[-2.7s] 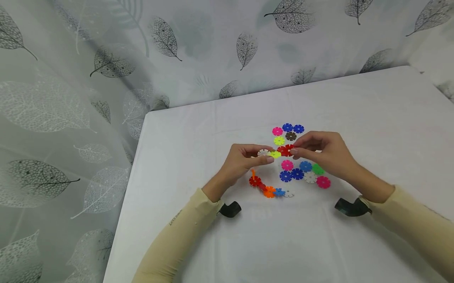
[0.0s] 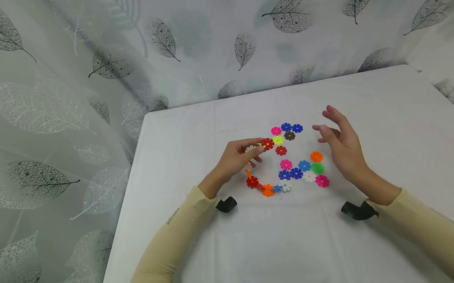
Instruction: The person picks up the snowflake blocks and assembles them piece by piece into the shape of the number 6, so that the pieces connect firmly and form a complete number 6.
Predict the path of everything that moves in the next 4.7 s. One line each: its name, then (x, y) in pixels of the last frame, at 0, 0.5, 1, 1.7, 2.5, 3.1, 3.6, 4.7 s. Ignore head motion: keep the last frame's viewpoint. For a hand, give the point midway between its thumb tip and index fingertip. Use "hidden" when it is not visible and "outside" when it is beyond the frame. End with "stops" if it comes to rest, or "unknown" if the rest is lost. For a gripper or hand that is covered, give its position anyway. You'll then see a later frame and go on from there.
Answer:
chain of interlocked snowflake blocks: (252, 180) (252, 180) (252, 181) (253, 183) (254, 185) (256, 187) (257, 188) (259, 190)
orange snowflake block: (316, 156) (316, 156) (316, 156) (304, 158) (284, 150) (284, 150) (282, 151) (279, 152)
right hand: (324, 117) (327, 123) (317, 156) (308, 160) (286, 154) (286, 152) stops

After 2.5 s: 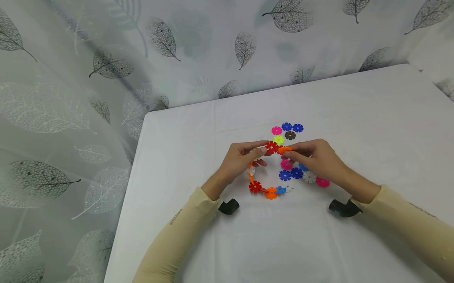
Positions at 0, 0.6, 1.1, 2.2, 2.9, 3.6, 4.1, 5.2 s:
chain of interlocked snowflake blocks: (255, 185) (257, 186) (257, 187) (259, 190) (260, 186) (265, 166) (268, 165) (272, 167)
red snowflake block: (272, 147) (272, 148) (272, 149) (268, 150) (252, 145) (240, 135) (241, 137) (253, 142)
orange snowflake block: (284, 150) (284, 150) (282, 151) (280, 151) (261, 143) (245, 130) (248, 133) (261, 137)
light blue snowflake block: (303, 167) (303, 167) (303, 167) (303, 167) (303, 167) (304, 164) (305, 164) (303, 132)
left hand: (269, 146) (271, 147) (271, 148) (272, 149) (255, 143) (245, 135) (248, 138) (260, 143)
right hand: (287, 154) (286, 152) (285, 151) (284, 151) (317, 131) (307, 164) (306, 167) (310, 133)

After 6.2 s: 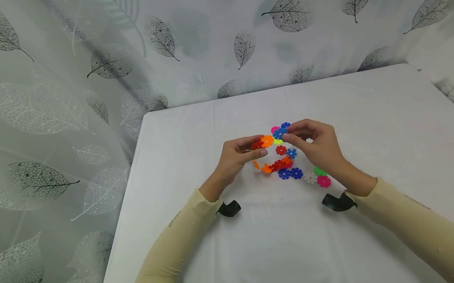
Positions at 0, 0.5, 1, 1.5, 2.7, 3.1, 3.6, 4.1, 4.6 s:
chain of interlocked snowflake blocks: (274, 167) (274, 169) (280, 174) (273, 175) (270, 163) (269, 162) (269, 161) (268, 159) (270, 155)
orange snowflake block: (267, 141) (267, 144) (267, 143) (265, 142) hidden hidden hidden hidden (246, 133)
light blue snowflake block: (280, 134) (276, 137) (275, 136) (274, 136) (248, 125) stops
green snowflake block: (320, 171) (320, 171) (320, 171) (320, 171) (320, 171) (320, 171) (320, 169) (314, 175) (298, 160)
left hand: (266, 144) (267, 146) (269, 146) (268, 143) (247, 128) (246, 128) (246, 129) stops
right hand: (288, 134) (282, 138) (281, 139) (281, 138) (341, 122) (328, 141) (320, 170) (316, 174) (300, 159)

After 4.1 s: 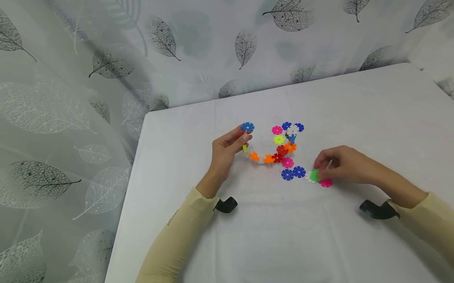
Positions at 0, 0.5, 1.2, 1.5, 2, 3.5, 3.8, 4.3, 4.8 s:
chain of interlocked snowflake blocks: (269, 159) (271, 155) (277, 158) (279, 160) (277, 161) (279, 168) (278, 169) (270, 165) (268, 164)
red snowflake block: hidden hidden hidden hidden (253, 145) (255, 148) (251, 152) (245, 151) (240, 151)
orange snowflake block: hidden (247, 133) (257, 139) (260, 140) (261, 142) (263, 145) (257, 149) hidden hidden
light blue snowflake block: (248, 127) (250, 126) (261, 132) (265, 134) (266, 135) (269, 138) (262, 142) (245, 136) (241, 133)
green snowflake block: (315, 175) (298, 160) (282, 133) (280, 131) (278, 132) (279, 138) (273, 140) (255, 133) (249, 130)
left hand: (248, 131) (249, 130) (260, 137) (264, 139) (266, 139) (271, 142) (272, 140) (256, 133) (246, 130)
right hand: (317, 174) (301, 159) (287, 131) (286, 130) (284, 131) (284, 138) (285, 137) (320, 126) (322, 155)

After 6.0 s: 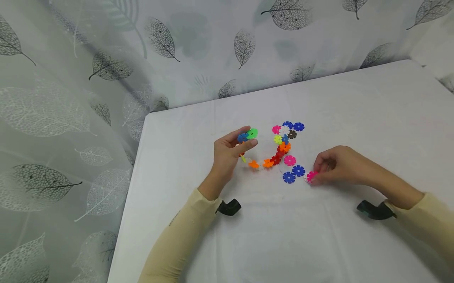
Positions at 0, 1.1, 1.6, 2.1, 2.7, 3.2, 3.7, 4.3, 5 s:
chain of interlocked snowflake blocks: (268, 164) (273, 164) (277, 166) (281, 172) (278, 171) (272, 168) (270, 168) (272, 165) (273, 156)
red snowflake block: hidden hidden hidden (255, 163) (249, 159) (243, 157) (240, 157) (241, 156) (241, 152)
light blue snowflake block: (243, 137) (256, 145) (257, 147) (258, 148) (246, 142) (238, 141) (234, 139) stops
green snowflake block: (252, 134) (267, 143) (268, 144) (269, 145) (253, 137) (246, 135) (240, 133) stops
pink snowflake block: (311, 177) (280, 138) (279, 139) (279, 140) (262, 131) (253, 128) (247, 129) stops
left hand: (254, 133) (267, 143) (269, 144) (271, 145) (260, 133) (252, 130) (245, 128) stops
right hand: (315, 177) (288, 140) (285, 141) (284, 144) (312, 121) (330, 114) (325, 128) (313, 176) (309, 180)

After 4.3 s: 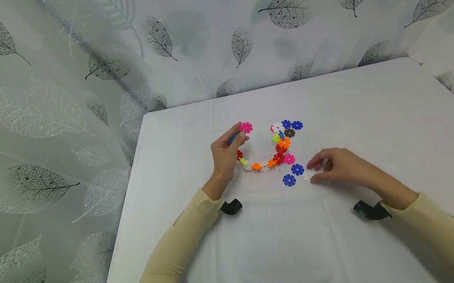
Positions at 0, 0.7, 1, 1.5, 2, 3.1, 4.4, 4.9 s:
chain of interlocked snowflake blocks: (270, 164) (271, 155) (276, 162) (281, 165) (282, 167) (284, 167) (273, 170) (273, 170)
red snowflake block: (239, 155) (240, 151) (243, 154) (251, 157) (252, 158) hidden (250, 166) (249, 166)
light blue snowflake block: (233, 138) (232, 138) (236, 139) (245, 143) (248, 144) (252, 148) (241, 149) (239, 149)
green snowflake block: (239, 132) (239, 132) (244, 133) (253, 137) (255, 140) (259, 142) hidden hidden
pink snowflake block: (246, 127) (246, 126) (250, 128) (260, 132) (263, 135) (267, 136) (252, 137) (250, 138)
white snowflake block: (309, 175) (304, 179) (297, 175) (287, 147) (280, 136) (278, 136) (263, 133) (260, 135)
left hand: (243, 127) (243, 127) (247, 128) (256, 133) (260, 136) (266, 139) (254, 135) (254, 136)
right hand: (311, 174) (307, 179) (300, 175) (289, 146) (286, 134) (283, 136) (329, 103) (331, 106)

